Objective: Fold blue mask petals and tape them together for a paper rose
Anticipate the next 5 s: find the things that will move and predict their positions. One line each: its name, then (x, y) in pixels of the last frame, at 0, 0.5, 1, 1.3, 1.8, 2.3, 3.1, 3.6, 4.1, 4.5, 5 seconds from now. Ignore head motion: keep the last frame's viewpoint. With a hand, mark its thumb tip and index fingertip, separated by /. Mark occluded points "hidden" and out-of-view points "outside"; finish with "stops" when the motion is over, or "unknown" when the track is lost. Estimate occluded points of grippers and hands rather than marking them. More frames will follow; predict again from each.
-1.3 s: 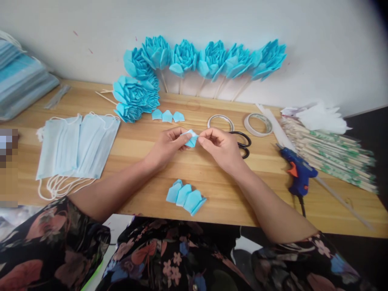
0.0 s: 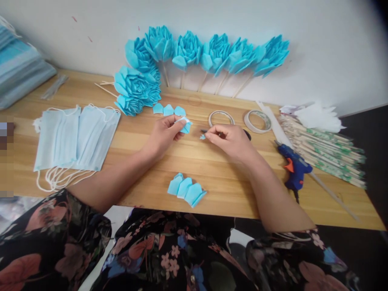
folded blue petal: (186, 126) (190, 129) (193, 132) (191, 130) (194, 132) (195, 133) (197, 133) (187, 122) (187, 122) (190, 124) (196, 139)
tiny blue scrap: (202, 137) (197, 141) (190, 145) (190, 145) (190, 145) hidden hidden hidden (202, 150) (221, 170) (221, 170)
left hand: (190, 120)/(184, 129) (194, 124)/(189, 132) (197, 126)/(192, 134) (195, 125)/(191, 132) (197, 128)/(192, 134) (200, 129)/(195, 134) (202, 130)/(195, 138) (191, 118)/(184, 129) (191, 118)/(184, 129) (193, 121)/(185, 132) (204, 134)/(191, 144)
right hand: (206, 135)/(209, 141) (206, 132)/(199, 125) (198, 138)/(191, 122) (207, 132)/(201, 138) (191, 143)/(187, 126) (192, 148)/(189, 118) (191, 148)/(189, 121) (204, 136)/(200, 128) (197, 144)/(194, 144) (207, 138)/(206, 142) (199, 139)/(202, 140)

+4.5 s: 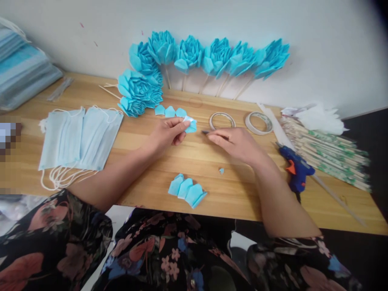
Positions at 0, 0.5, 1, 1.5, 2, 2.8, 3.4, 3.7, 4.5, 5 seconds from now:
folded blue petal: (191, 125) (197, 140) (196, 130) (197, 131) (197, 132) (198, 135) (200, 136) (197, 135) (194, 128) (195, 129)
left hand: (194, 122)/(186, 133) (205, 135)/(192, 145) (200, 135)/(191, 142) (201, 138)/(192, 143) (201, 139)/(193, 142) (197, 130)/(191, 139) (198, 138)/(192, 141) (195, 127)/(190, 135) (191, 124)/(188, 133) (191, 125)/(189, 133)
right hand: (207, 139)/(206, 144) (200, 140)/(203, 141) (206, 128)/(202, 136) (199, 136)/(201, 138) (199, 132)/(199, 137) (204, 134)/(200, 125) (204, 136)/(200, 123) (202, 137)/(197, 123) (222, 131)/(217, 132) (214, 132)/(212, 135)

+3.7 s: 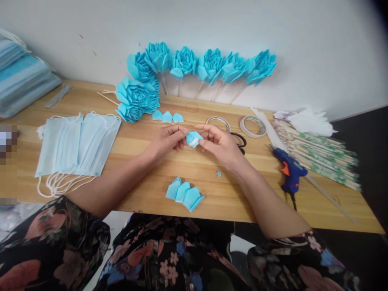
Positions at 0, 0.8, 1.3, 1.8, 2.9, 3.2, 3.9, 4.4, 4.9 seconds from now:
left hand: (191, 131)/(186, 140) (187, 129)/(185, 137) (187, 129)/(185, 137) (187, 130)/(186, 138) (191, 133)/(189, 142) (190, 135)/(189, 145) (192, 137)/(190, 148) (193, 136)/(190, 146) (194, 134)/(190, 144)
right hand: (198, 141)/(193, 128) (217, 135)/(212, 136) (210, 136)/(208, 139) (210, 138)/(206, 137) (208, 132)/(205, 136) (204, 136)/(201, 140) (201, 139)/(196, 141) (200, 139)/(194, 143) (199, 140)/(193, 144)

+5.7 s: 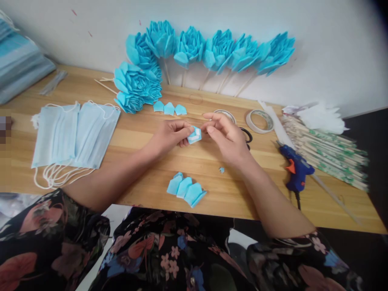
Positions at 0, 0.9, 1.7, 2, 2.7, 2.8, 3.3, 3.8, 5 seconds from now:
folded blue petal: (195, 135) (194, 139) (202, 129) (201, 130) (202, 128) (202, 128) (206, 132) (211, 121) (193, 112)
left hand: (199, 129)/(193, 136) (200, 135)/(194, 139) (203, 136)/(195, 136) (198, 137)/(192, 138) (198, 129)/(192, 137) (199, 135)/(193, 138) (203, 139)/(194, 147) (198, 130)/(196, 138) (197, 133)/(194, 142)
right hand: (208, 127)/(202, 117) (195, 139)/(192, 124) (205, 129)/(200, 119) (209, 125)/(201, 119) (207, 127)/(204, 118) (207, 127)/(203, 118) (208, 131)/(204, 113) (213, 122)/(214, 112) (185, 210)/(178, 188)

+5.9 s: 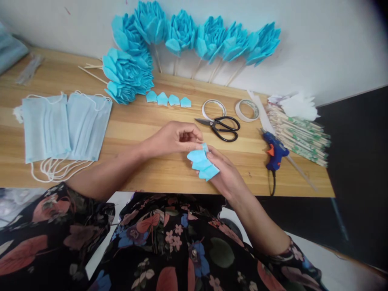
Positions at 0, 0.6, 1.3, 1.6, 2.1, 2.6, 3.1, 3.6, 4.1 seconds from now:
strip of joined blue petals: (202, 162) (206, 156) (199, 157) (197, 172) (196, 170) (200, 167) (195, 168) (198, 168) (200, 166)
left hand: (202, 148)/(200, 145) (207, 144)/(203, 142) (196, 160)/(193, 176) (196, 177)/(192, 191) (195, 178)/(188, 191) (189, 169)/(186, 187) (195, 171)/(192, 182) (194, 171)/(192, 180) (194, 176)/(192, 180)
right hand: (204, 152)/(197, 149) (204, 159)/(202, 139) (200, 180)/(210, 153) (200, 180)/(198, 169) (203, 176)/(201, 167) (210, 168)/(211, 158) (209, 189)/(206, 162) (207, 168)/(203, 169) (210, 166)/(205, 167)

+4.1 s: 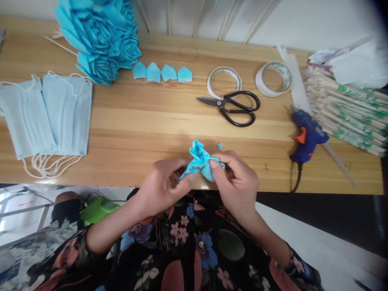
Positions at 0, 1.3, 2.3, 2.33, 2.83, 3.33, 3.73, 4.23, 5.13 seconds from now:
strip of joined blue petals: (201, 160) (198, 152) (195, 106) (196, 104) (199, 89) (200, 74) (200, 75) (211, 62) (189, 127)
left hand: (192, 173)/(191, 177) (192, 155)/(180, 168) (183, 94)/(184, 93) (186, 95)/(186, 89) (187, 91)/(199, 68) (191, 76)/(206, 46) (195, 77)/(208, 58) (194, 53)/(201, 54) (194, 113)/(190, 116)
right hand: (212, 161)/(207, 162) (208, 145)/(204, 154) (210, 101)/(212, 115) (209, 100)/(210, 113) (231, 53)/(213, 84) (202, 79)/(198, 49) (207, 80)/(205, 64) (224, 62)/(227, 65) (207, 120)/(202, 122)

